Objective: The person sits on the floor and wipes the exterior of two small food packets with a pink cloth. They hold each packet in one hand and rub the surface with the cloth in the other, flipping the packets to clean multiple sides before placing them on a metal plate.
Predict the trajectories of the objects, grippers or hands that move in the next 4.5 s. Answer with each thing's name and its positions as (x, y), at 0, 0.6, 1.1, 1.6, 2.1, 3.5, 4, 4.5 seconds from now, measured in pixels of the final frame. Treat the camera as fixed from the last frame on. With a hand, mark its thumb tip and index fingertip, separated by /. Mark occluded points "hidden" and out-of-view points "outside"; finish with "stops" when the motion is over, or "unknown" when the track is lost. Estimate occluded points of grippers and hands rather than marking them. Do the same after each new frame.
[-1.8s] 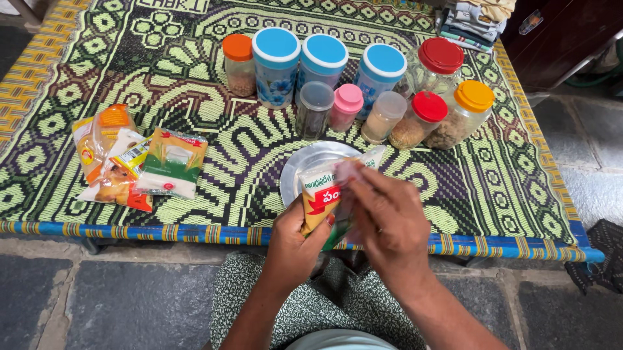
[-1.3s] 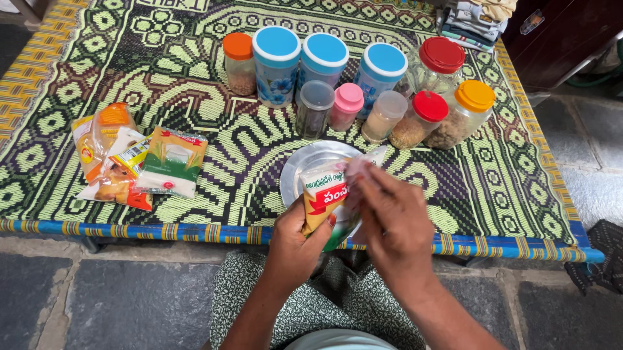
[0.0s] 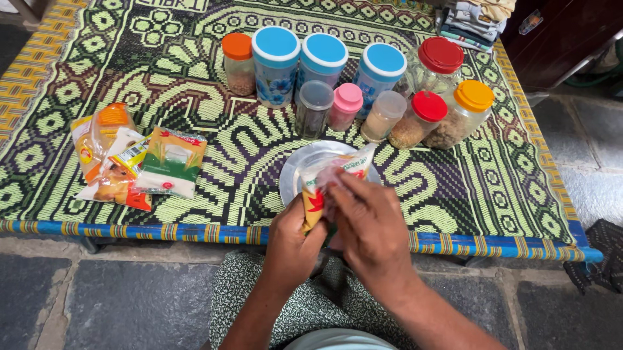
yellow and green sugar packet: (323, 197) (322, 194) (317, 197) (305, 189) (306, 188) (308, 194) (316, 200) (315, 199)
pink cloth: (330, 183) (340, 191) (338, 178) (325, 204) (344, 185) (336, 203) (332, 202) (324, 211)
left hand: (323, 218)/(326, 200) (305, 200)/(316, 177) (279, 199)/(308, 204) (264, 195)/(288, 190) (288, 194)/(295, 177) (292, 194)/(302, 177) (300, 199)/(311, 184) (306, 199)/(308, 179)
right hand: (339, 208)/(337, 180) (347, 219)/(348, 190) (349, 202)/(340, 175) (338, 228)/(326, 202) (348, 205)/(346, 179) (345, 220)/(346, 183) (337, 214)/(349, 193) (335, 233)/(336, 211)

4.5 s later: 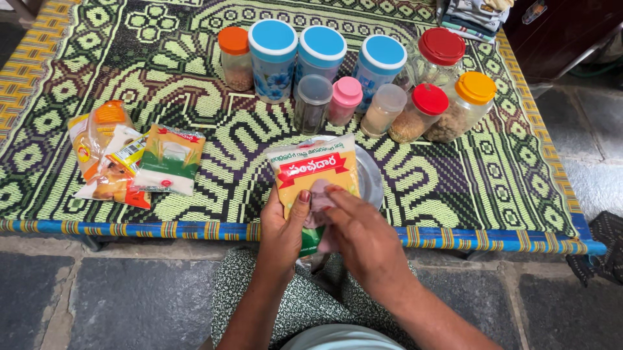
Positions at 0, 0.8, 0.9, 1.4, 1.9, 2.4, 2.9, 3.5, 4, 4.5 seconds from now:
yellow and green sugar packet: (313, 192) (306, 184) (307, 183) (305, 185) (307, 176) (317, 179) (308, 165) (298, 161) (284, 154) (287, 157)
pink cloth: (322, 204) (329, 195) (345, 183) (338, 174) (334, 182) (364, 184) (351, 181) (329, 141) (301, 161) (309, 149)
left hand: (304, 192)/(306, 172) (289, 186)/(289, 163) (288, 186)/(288, 164) (290, 187)/(289, 165) (297, 195)/(295, 172) (307, 199)/(313, 178) (308, 202)/(299, 172) (299, 193)/(293, 169) (291, 185)/(283, 160) (292, 189)/(285, 166)
right hand: (334, 226)/(334, 205) (351, 214)/(338, 195) (358, 204)/(351, 182) (340, 201)/(346, 175) (346, 205)/(348, 179) (363, 196)/(370, 169) (348, 192)/(356, 168) (335, 166)/(339, 137) (307, 211)/(300, 167) (325, 182)/(309, 145)

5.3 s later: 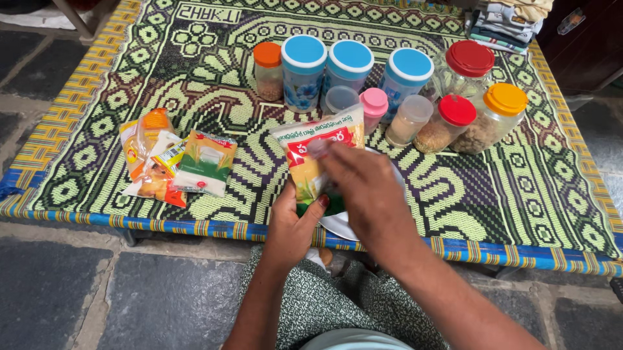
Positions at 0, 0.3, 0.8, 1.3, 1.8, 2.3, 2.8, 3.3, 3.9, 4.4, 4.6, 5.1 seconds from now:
yellow and green sugar packet: (319, 164) (319, 164) (324, 165) (316, 160) (322, 162) (326, 164) (329, 165) (330, 167) (337, 168) (331, 165) (331, 166) (322, 160)
pink cloth: (320, 153) (324, 146) (337, 154) (337, 164) (334, 171) (350, 153) (338, 154) (339, 142) (358, 135) (337, 164) (352, 147) (333, 171)
left hand: (326, 198)/(323, 175) (326, 198)/(323, 174) (327, 198)/(324, 178) (321, 192)/(317, 170) (327, 197)/(322, 174) (331, 199)/(329, 177) (331, 201)/(331, 178) (333, 203)/(333, 184) (336, 204)/(336, 184) (334, 201)/(332, 185) (332, 201)/(330, 183) (327, 195)/(325, 175)
right hand: (343, 184)/(329, 152) (346, 184)/(327, 144) (353, 185)/(343, 149) (358, 199)/(333, 158) (353, 190)/(340, 159) (357, 182)/(347, 149) (356, 183)/(346, 154) (350, 176)/(343, 145) (369, 167)/(358, 137) (351, 189)/(339, 153) (364, 178)/(351, 145) (341, 200)/(338, 166)

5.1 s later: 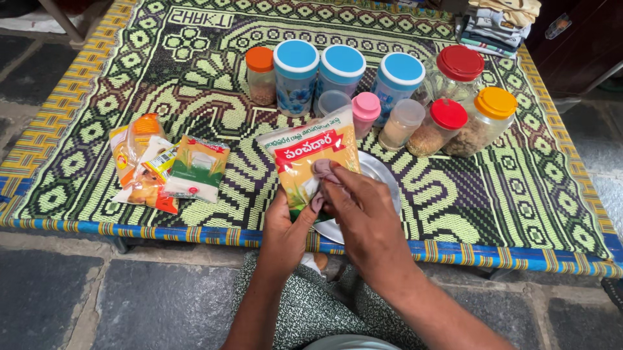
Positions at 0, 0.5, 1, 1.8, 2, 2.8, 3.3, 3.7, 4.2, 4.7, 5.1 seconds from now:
yellow and green sugar packet: (313, 165) (308, 164) (314, 168) (313, 167) (314, 166) (324, 165) (333, 182) (332, 183) (328, 185) (338, 189) (341, 196)
pink cloth: (323, 177) (338, 164) (330, 175) (336, 170) (337, 173) (362, 183) (367, 209) (398, 173) (345, 193) (350, 191) (354, 190)
left hand: (318, 201)/(316, 180) (313, 197)/(308, 174) (320, 200)/(317, 179) (318, 201)/(315, 180) (319, 200)/(315, 178) (322, 211)/(318, 183) (323, 207)/(326, 198) (331, 213)/(328, 190) (331, 216)/(329, 189) (336, 225)/(337, 193) (337, 224)/(341, 200)
right hand: (332, 206)/(328, 172) (346, 195)/(338, 158) (343, 194)/(338, 173) (347, 193)/(339, 165) (333, 197)/(338, 177) (363, 198)/(368, 164) (375, 208)/(375, 191) (400, 183)/(408, 156) (361, 232)/(343, 196) (356, 222)/(357, 188) (371, 215)/(360, 181)

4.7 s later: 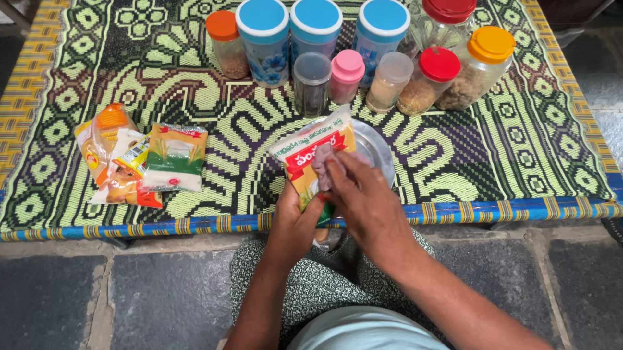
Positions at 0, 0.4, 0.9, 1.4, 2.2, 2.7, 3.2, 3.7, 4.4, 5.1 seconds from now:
yellow and green sugar packet: (317, 163) (321, 170) (319, 172) (317, 175) (316, 174) (309, 169) (310, 172) (316, 176) (298, 165) (304, 165)
pink cloth: (326, 164) (330, 163) (311, 157) (317, 149) (330, 164) (334, 163) (309, 170) (331, 130) (319, 185) (366, 165)
left hand: (319, 201)/(317, 167) (320, 200)/(322, 174) (318, 202)/(322, 175) (321, 203)/(322, 174) (319, 197)/(317, 172) (314, 194)/(311, 169) (318, 203)/(315, 167) (319, 202)/(315, 171) (287, 177)/(283, 157) (275, 179)/(285, 158)
right hand: (337, 197)/(333, 161) (351, 187)/(334, 153) (343, 185)/(320, 152) (337, 176)/(321, 139) (354, 181)/(340, 150) (332, 188)/(331, 165) (324, 187)/(317, 163) (339, 154)/(335, 128) (334, 202)/(322, 183) (373, 162)/(365, 156)

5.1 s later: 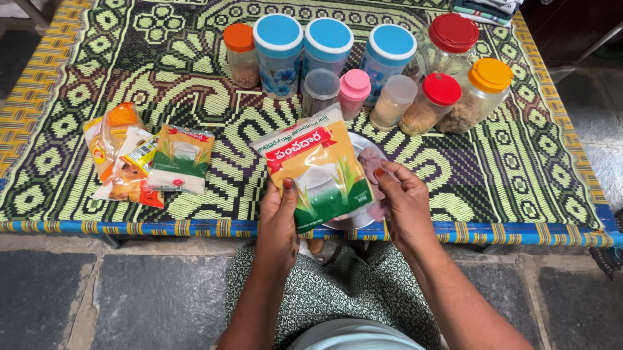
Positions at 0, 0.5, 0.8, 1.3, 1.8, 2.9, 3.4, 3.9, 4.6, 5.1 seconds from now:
yellow and green sugar packet: (315, 170) (335, 181) (349, 162) (314, 168) (312, 183) (324, 180) (324, 179) (317, 175) (316, 186) (312, 186)
pink cloth: (374, 175) (374, 195) (373, 209) (316, 209) (347, 183) (346, 158) (337, 148) (319, 158) (353, 180) (352, 179)
left hand: (287, 181)/(297, 163) (306, 181)/(305, 157) (310, 199)/(308, 160) (287, 179)/(313, 172) (319, 193)/(317, 180) (322, 191)/(321, 178) (327, 194)/(323, 171) (326, 197)/(323, 177) (310, 189)/(315, 175) (300, 183)/(308, 173)
right hand: (381, 172)/(373, 167) (358, 202)/(355, 178) (352, 196)/(372, 166) (320, 236)/(317, 204) (357, 205)/(357, 183) (359, 190)/(356, 157) (352, 187)/(342, 150) (331, 205)/(314, 170) (357, 189)/(349, 155) (360, 188)/(364, 167)

